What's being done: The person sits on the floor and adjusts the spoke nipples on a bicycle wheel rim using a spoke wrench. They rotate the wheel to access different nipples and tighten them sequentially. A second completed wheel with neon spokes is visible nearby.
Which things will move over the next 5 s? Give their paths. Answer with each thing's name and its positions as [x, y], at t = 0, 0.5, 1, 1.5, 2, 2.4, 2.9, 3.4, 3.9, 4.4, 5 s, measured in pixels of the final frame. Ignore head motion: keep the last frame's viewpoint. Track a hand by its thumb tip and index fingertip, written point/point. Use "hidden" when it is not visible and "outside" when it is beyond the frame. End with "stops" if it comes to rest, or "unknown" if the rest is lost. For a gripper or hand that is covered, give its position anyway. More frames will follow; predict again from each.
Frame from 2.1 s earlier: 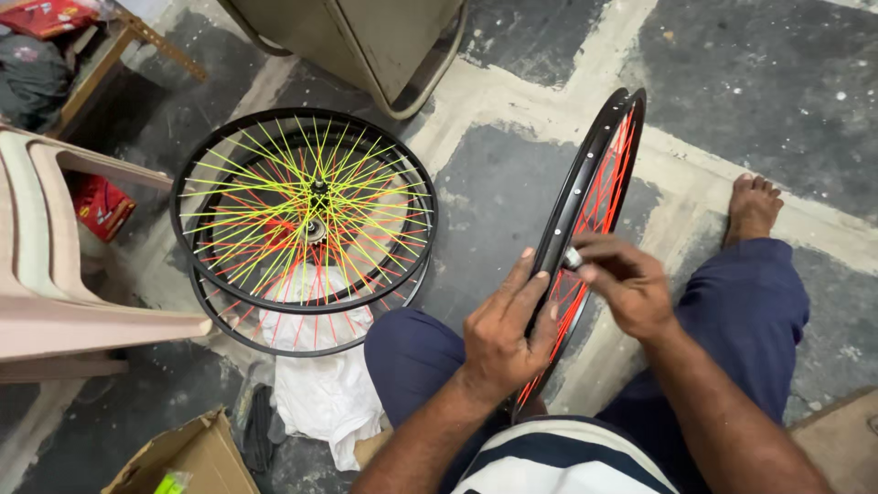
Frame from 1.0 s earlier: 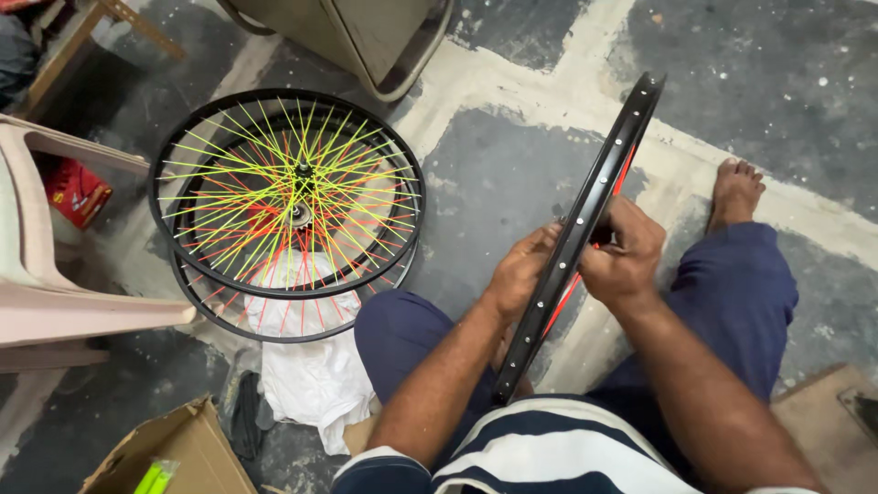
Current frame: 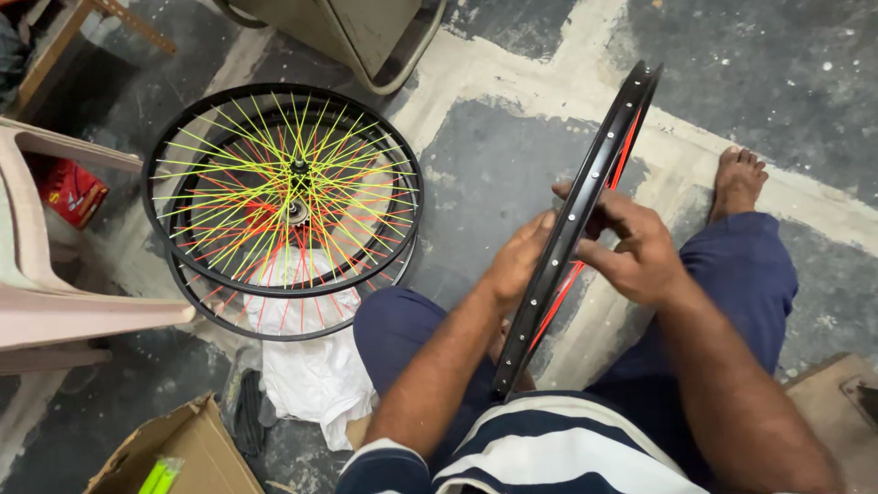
black bicycle wheel with red spokes: [571, 236] [574, 237] [575, 251] [583, 248] [565, 248] [567, 245] [563, 249] [567, 255] [571, 247] [561, 247] [559, 248]
small silver spoke wrench: hidden [583, 249] [582, 242] [582, 236] [581, 229] hidden hidden hidden hidden [573, 229] hidden
left hand: [548, 221]/[581, 224] [590, 274]/[574, 212] [579, 279]/[572, 227] [562, 348]/[545, 294] [566, 274]/[551, 217] [571, 281]/[529, 216] [550, 218]/[581, 222] [556, 219]/[586, 225] [563, 206]/[592, 223] [553, 278]/[550, 227] [551, 284]/[552, 224]
right hand: [569, 243]/[571, 201] [589, 227]/[575, 209] [574, 248]/[570, 225] [576, 243]/[579, 227] [596, 240]/[598, 227] [590, 227]/[578, 202] [566, 243]/[566, 207] [564, 241]/[566, 211] [574, 249]/[564, 209] [567, 250]/[579, 207] [558, 246]/[551, 207]

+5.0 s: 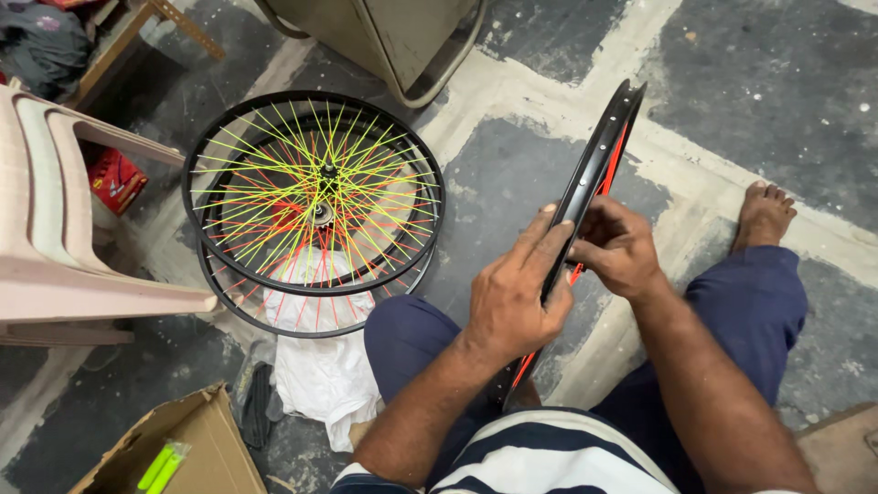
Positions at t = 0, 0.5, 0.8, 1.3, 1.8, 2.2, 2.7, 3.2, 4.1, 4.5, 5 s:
left hand: [560, 277]/[565, 219] [575, 255]/[566, 206] [575, 254]/[543, 183] [576, 256]/[559, 184] [583, 258]/[569, 195] [577, 256]/[559, 193] [570, 255]/[560, 215] [572, 265]/[565, 222] [568, 266]/[564, 224] [564, 277]/[557, 230] [575, 278]/[571, 240]
right hand: [571, 248]/[566, 210] [566, 235]/[579, 218] [561, 234]/[577, 224] [577, 244]/[582, 212] [565, 223]/[563, 205] [577, 246]/[573, 212] [581, 234]/[568, 214] [582, 247]/[565, 207] [582, 231]/[561, 214] [560, 234]/[574, 220] [608, 225]/[613, 207]

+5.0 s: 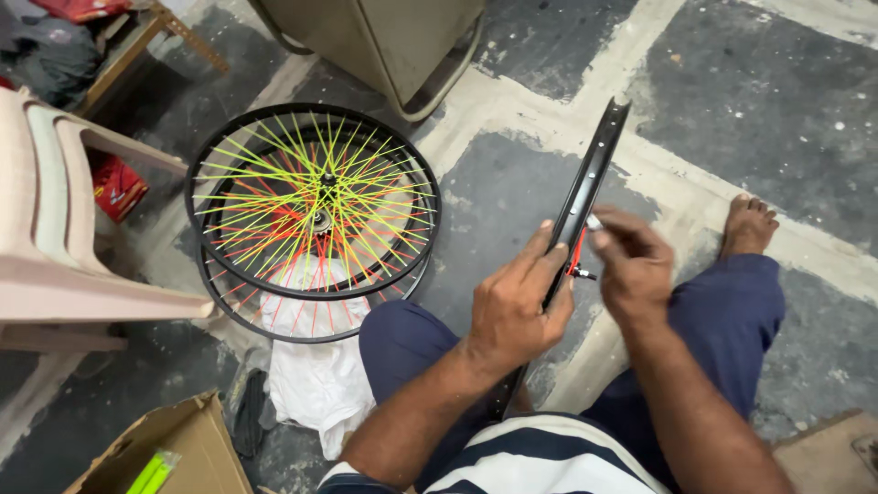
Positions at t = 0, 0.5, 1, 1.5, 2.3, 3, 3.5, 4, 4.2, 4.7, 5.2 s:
small silver spoke wrench: [593, 222] hidden hidden hidden hidden [565, 237] [567, 240] hidden hidden hidden hidden
left hand: [566, 283]/[562, 246] [554, 261]/[553, 225] [569, 224]/[591, 235] [561, 223]/[586, 230] [565, 213]/[593, 220] [555, 264]/[552, 210] [557, 271]/[536, 203] [536, 225]/[571, 233] [557, 231]/[582, 239] [551, 217]/[576, 222] [550, 227]/[578, 236]
right hand: [600, 234]/[605, 217] [571, 229]/[584, 211] [577, 227]/[588, 209] [576, 225]/[595, 213] [579, 230]/[577, 200] [577, 244]/[574, 227] [575, 236]/[572, 225] [556, 235]/[571, 226] [567, 250]/[566, 219] [556, 229]/[567, 204] [558, 225]/[584, 219]

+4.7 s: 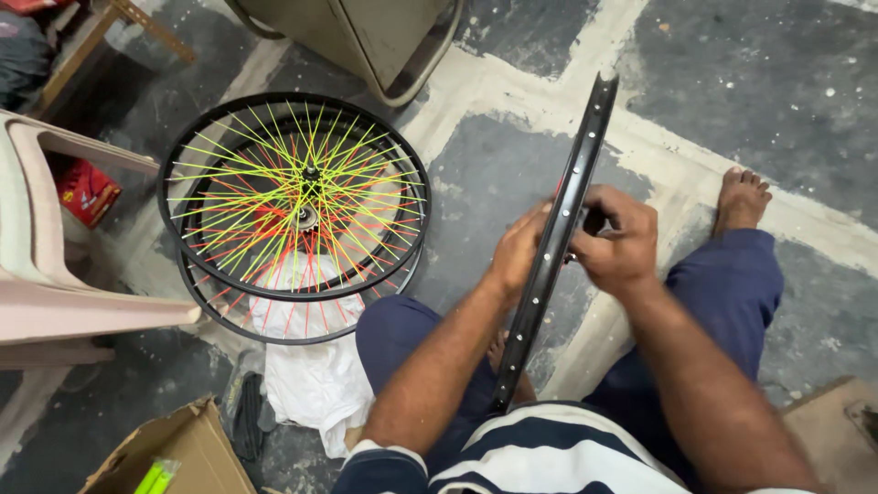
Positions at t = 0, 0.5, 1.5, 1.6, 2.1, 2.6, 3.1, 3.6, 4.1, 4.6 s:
left hand: [545, 207]/[570, 210] [545, 217]/[573, 224] [571, 234]/[578, 212] [523, 230]/[540, 208] [561, 304]/[553, 213] [578, 295]/[536, 206] [550, 187]/[572, 208] [547, 192]/[573, 210] [554, 196]/[576, 207] [558, 187]/[584, 190]
right hand: [552, 220]/[562, 194] [553, 216]/[580, 208] [576, 236]/[561, 205] [579, 228]/[566, 197] [574, 217]/[573, 201] [559, 209]/[571, 193] [570, 232]/[571, 188] [563, 230]/[566, 198] [560, 217]/[572, 187] [562, 216]/[570, 180]

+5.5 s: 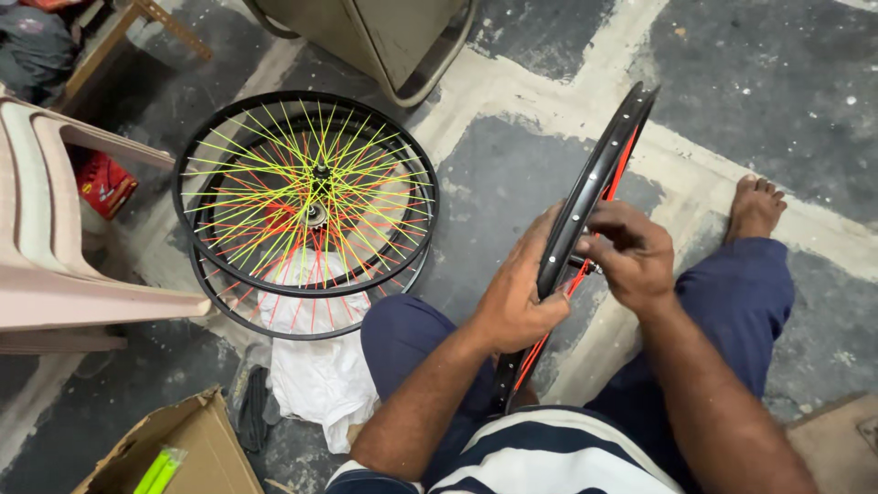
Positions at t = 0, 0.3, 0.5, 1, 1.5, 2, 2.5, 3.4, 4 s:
left hand: [558, 295]/[558, 203] [559, 295]/[548, 203] [560, 289]/[555, 203] [564, 290]/[554, 202] [561, 294]/[573, 212] [557, 285]/[557, 230] [531, 233]/[552, 214] [564, 232]/[580, 223] [558, 223]/[584, 231]
right hand: [588, 239]/[590, 218] [586, 227]/[581, 209] [579, 221]/[595, 225] [562, 223]/[567, 208] [570, 227]/[589, 217] [591, 240]/[599, 223] [569, 222]/[584, 216] [560, 221]/[576, 198] [585, 245]/[578, 206]

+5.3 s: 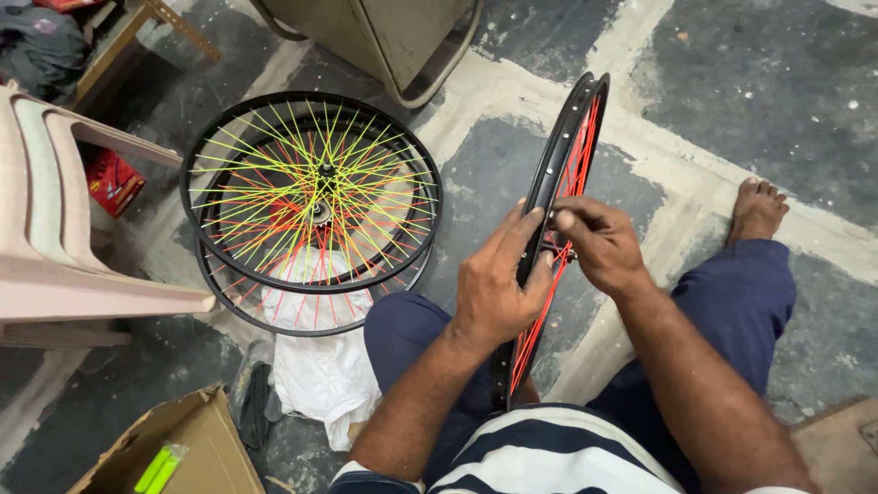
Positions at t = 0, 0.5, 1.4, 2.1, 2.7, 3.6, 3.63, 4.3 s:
left hand: [547, 255]/[536, 206] [563, 256]/[519, 189] [572, 270]/[531, 201] [570, 272]/[531, 205] [562, 269]/[528, 198] [552, 285]/[557, 213] [552, 284]/[556, 211] [548, 293]/[554, 216]
right hand: [563, 219]/[551, 207] [543, 235]/[558, 222] [561, 226]/[555, 203] [584, 227]/[584, 213] [567, 221]/[559, 199] [552, 237]/[543, 213] [550, 237]/[541, 218] [575, 231]/[548, 214]

